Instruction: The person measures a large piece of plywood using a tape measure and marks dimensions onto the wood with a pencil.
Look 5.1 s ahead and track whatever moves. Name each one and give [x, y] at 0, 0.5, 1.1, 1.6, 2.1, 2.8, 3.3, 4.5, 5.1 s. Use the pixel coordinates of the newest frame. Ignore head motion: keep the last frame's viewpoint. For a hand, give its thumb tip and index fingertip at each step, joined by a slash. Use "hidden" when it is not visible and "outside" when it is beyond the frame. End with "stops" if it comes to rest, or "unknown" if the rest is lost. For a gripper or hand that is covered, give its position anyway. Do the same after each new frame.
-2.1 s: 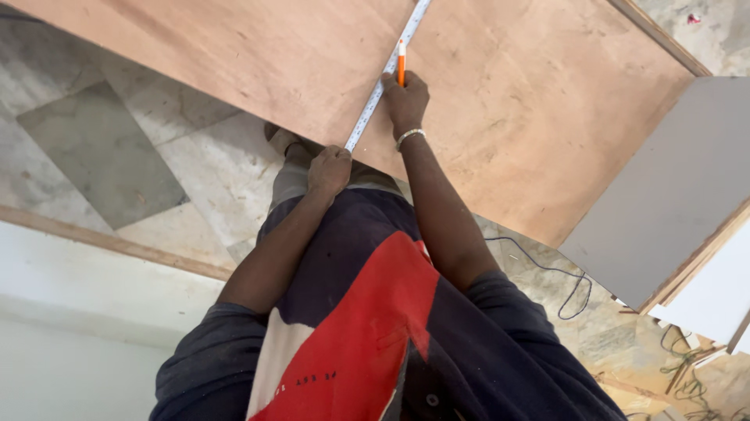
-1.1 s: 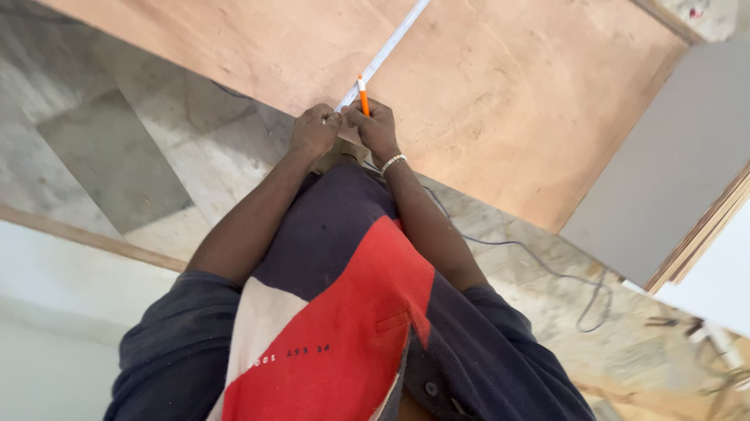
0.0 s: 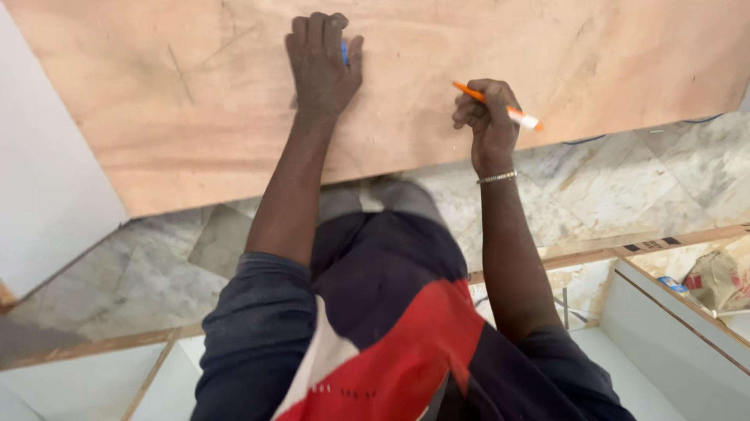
tape measure: [341, 51] [319, 23] [317, 22] [313, 19] [313, 19] [313, 21] [310, 25] hidden hidden
orange and white pencil: [498, 106] [480, 36] [475, 48] [467, 97] [409, 32] [463, 42] [496, 57] [512, 74] [448, 43]
left hand: [362, 47]/[344, 27] [345, 26]/outside [349, 24]/outside [342, 19]/outside [342, 19]/outside [340, 19]/outside [333, 20]/[322, 7] unknown
right hand: [504, 81]/[473, 88] [457, 10]/[455, 26] [459, 27]/[465, 41] [457, 80]/[459, 76] [394, 15]/[400, 18] [445, 26]/[447, 37] [476, 39]/[482, 49] [499, 57]/[494, 53] [431, 54]/[432, 43]

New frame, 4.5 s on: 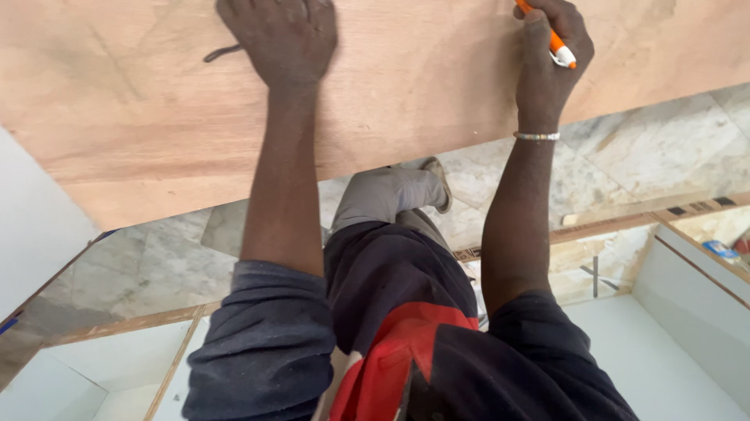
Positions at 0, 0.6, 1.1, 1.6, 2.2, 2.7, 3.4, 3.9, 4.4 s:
tape measure: hidden hidden outside [306, 1] outside outside outside outside outside
orange and white pencil: [547, 35] outside [469, 165] [542, 225] [645, 310] outside outside outside [470, 23]
right hand: [529, 12]/[523, 5] [433, 15]/outside [444, 149]/[432, 169] [532, 223]/[505, 218] [657, 175]/[575, 156] outside outside outside [473, 0]/outside

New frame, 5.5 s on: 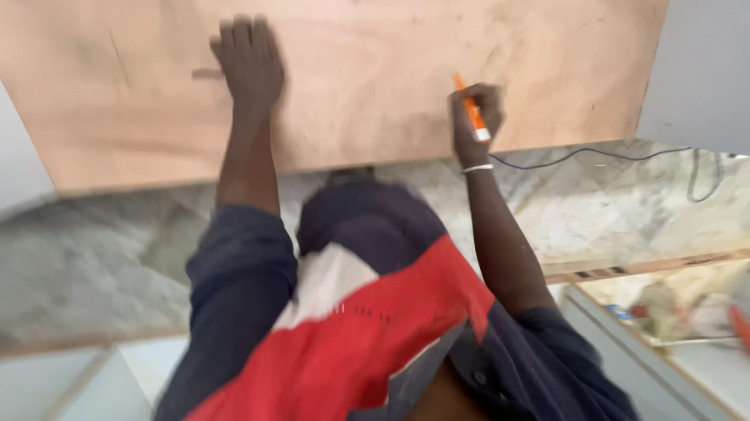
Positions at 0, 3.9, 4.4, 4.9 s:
orange and white pencil: [471, 109] [409, 49] [239, 54] [410, 98]
right hand: [457, 96]/[467, 99] [395, 31]/[385, 40] [225, 59]/[228, 58] [403, 92]/[409, 82]

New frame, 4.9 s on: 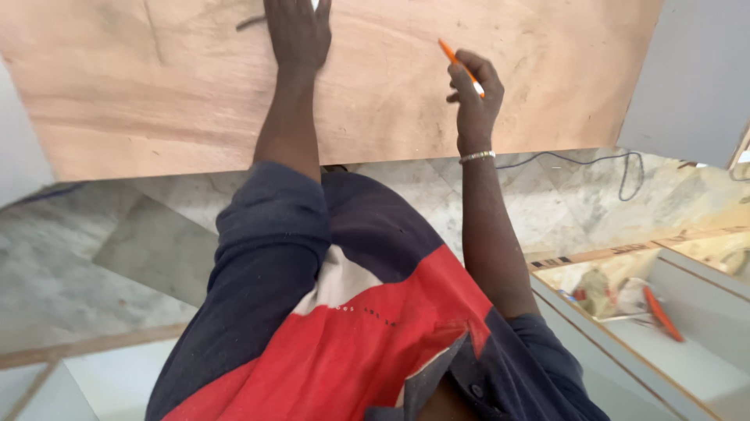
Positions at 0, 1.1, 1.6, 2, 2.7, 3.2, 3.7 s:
tape measure: hidden [307, 40] [313, 36] [312, 34] [316, 24] [334, 2] [344, 28]
orange and white pencil: [462, 68] [327, 5] [383, 7] [355, 29] [487, 148] [489, 84] [493, 31]
right hand: [458, 61]/[461, 51] [318, 9]/outside [369, 12]/outside [351, 41]/[354, 16] [482, 137]/[479, 134] [468, 79]/[465, 73] [467, 12]/[468, 24]

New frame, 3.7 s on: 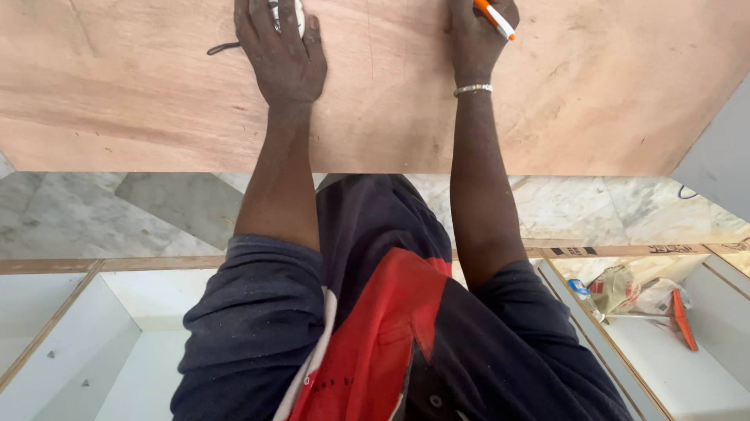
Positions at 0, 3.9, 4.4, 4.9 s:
orange and white pencil: [492, 16] [386, 97] [387, 97] [409, 20]
right hand: outside/[460, 3] [368, 89]/[367, 77] [371, 89]/[369, 79] outside/[392, 13]

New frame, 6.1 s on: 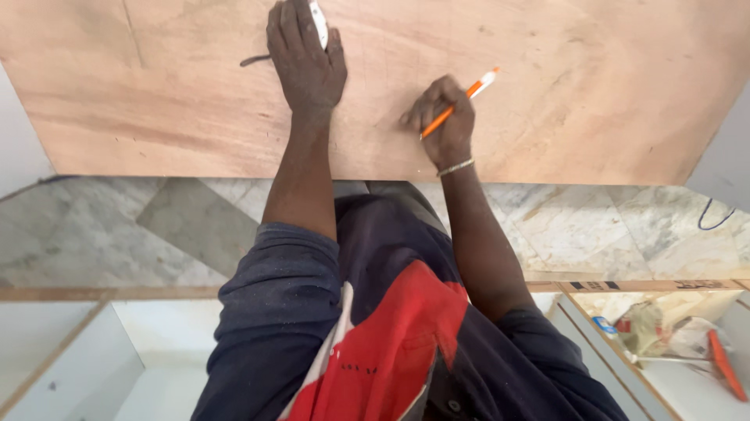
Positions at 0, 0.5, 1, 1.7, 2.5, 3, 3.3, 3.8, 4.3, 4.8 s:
tape measure: [316, 25] [406, 85] [405, 112] [388, 130] [326, 72] [339, 93] [354, 115] [368, 114] [335, 79] [313, 54]
orange and white pencil: [458, 103] [457, 83] [432, 95] [406, 125] [641, 129] [444, 105] [428, 119] [425, 116] [391, 124] [407, 154]
left hand: [331, 28]/outside [414, 91]/[402, 43] [405, 135]/[415, 94] [388, 154]/[386, 128] [301, 64]/[291, 49] [316, 93]/[309, 85] [337, 115]/[330, 108] [346, 117]/[342, 117] [309, 92]/[310, 84] [311, 60]/[302, 73]
right hand: [447, 80]/[435, 99] [430, 102]/[423, 97] [413, 124]/[417, 113] [402, 145]/[413, 136] [597, 118]/[608, 123] [434, 94]/[421, 102] [411, 111]/[407, 114] [399, 116]/[396, 120] [384, 122]/[367, 117] [409, 140]/[394, 138]

